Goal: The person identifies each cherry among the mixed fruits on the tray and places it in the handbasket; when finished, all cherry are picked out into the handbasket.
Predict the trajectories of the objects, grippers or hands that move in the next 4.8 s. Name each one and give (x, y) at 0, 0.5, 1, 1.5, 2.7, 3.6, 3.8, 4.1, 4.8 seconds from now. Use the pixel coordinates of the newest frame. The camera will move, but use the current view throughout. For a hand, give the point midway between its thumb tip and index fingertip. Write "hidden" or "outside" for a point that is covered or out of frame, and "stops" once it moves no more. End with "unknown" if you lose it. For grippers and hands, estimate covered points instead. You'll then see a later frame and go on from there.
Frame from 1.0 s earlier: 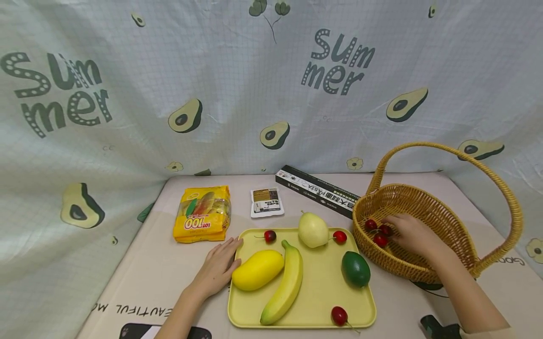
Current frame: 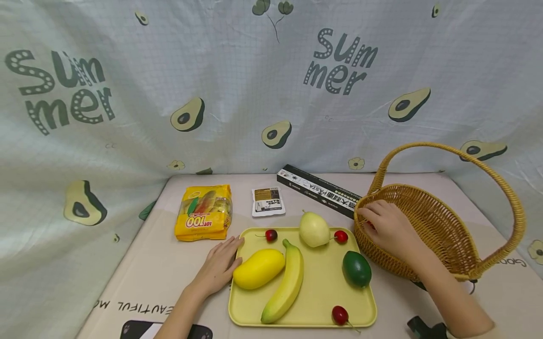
dark red cherry: (340, 315) (340, 315) (340, 315) (340, 315) (338, 319) (334, 315) (333, 312) (330, 305) (328, 279)
right hand: (357, 218) (329, 225) (322, 248) (321, 279) (330, 322) (325, 320) (324, 317) (321, 308) (320, 282)

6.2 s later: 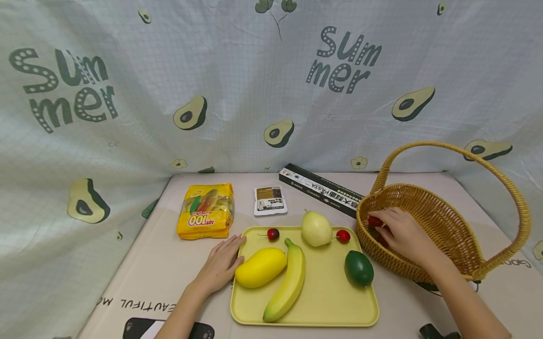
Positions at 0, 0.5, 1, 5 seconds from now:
right hand: (370, 222) (370, 227) (366, 229) (343, 219)

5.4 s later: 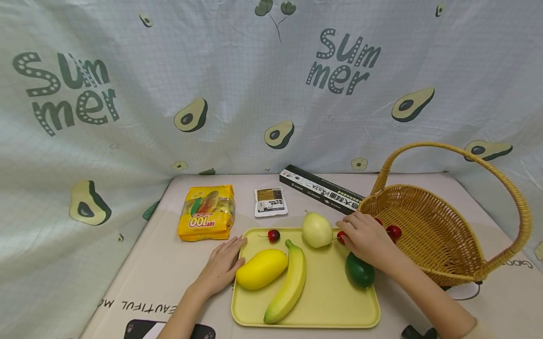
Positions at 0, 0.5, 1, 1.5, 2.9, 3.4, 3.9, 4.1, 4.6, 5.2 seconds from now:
bright red cherry: (341, 237) (340, 239) (341, 238) (341, 239) hidden hidden (342, 236) (342, 232) (344, 225) (354, 219)
right hand: (336, 230) (333, 233) (336, 234) (337, 237) (336, 234) (338, 235) (338, 236) (336, 233) (337, 225) (348, 218)

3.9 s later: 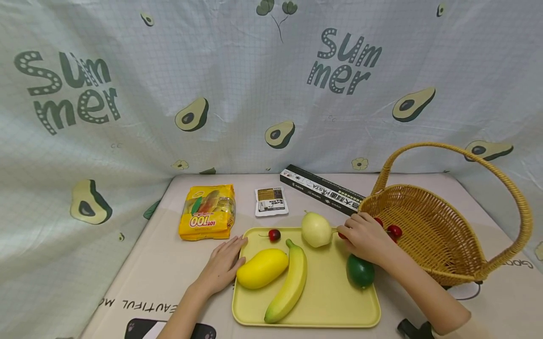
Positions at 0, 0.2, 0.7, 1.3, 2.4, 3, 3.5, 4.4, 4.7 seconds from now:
bright red cherry: (343, 235) (343, 231) (345, 225) (355, 219) (379, 223) (378, 226) (377, 222) stops
right hand: (339, 236) (337, 233) (337, 225) (349, 218) (377, 223) (372, 229) stops

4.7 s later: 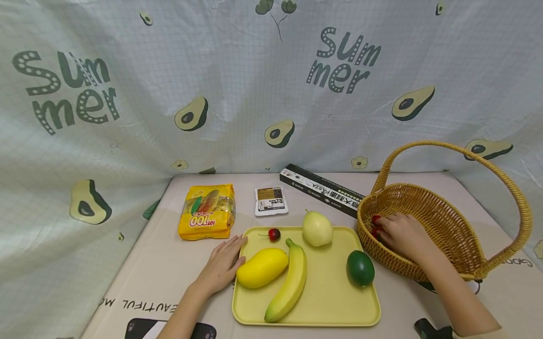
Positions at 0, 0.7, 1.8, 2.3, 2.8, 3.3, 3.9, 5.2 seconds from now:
right hand: (373, 229) (375, 219) (319, 216) (295, 225) (279, 233) (269, 236) (270, 238) (270, 241)

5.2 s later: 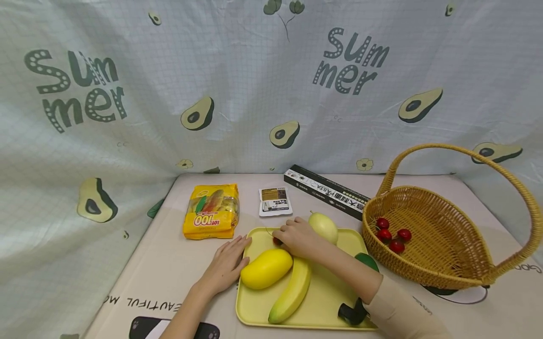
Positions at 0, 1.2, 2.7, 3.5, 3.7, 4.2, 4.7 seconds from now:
red and black cherry: (277, 239) (279, 235) (344, 218) (383, 219) (389, 221) (396, 226) (394, 227)
right hand: (274, 241) (274, 236) (338, 220) (379, 224) (384, 225) (392, 229) (392, 229)

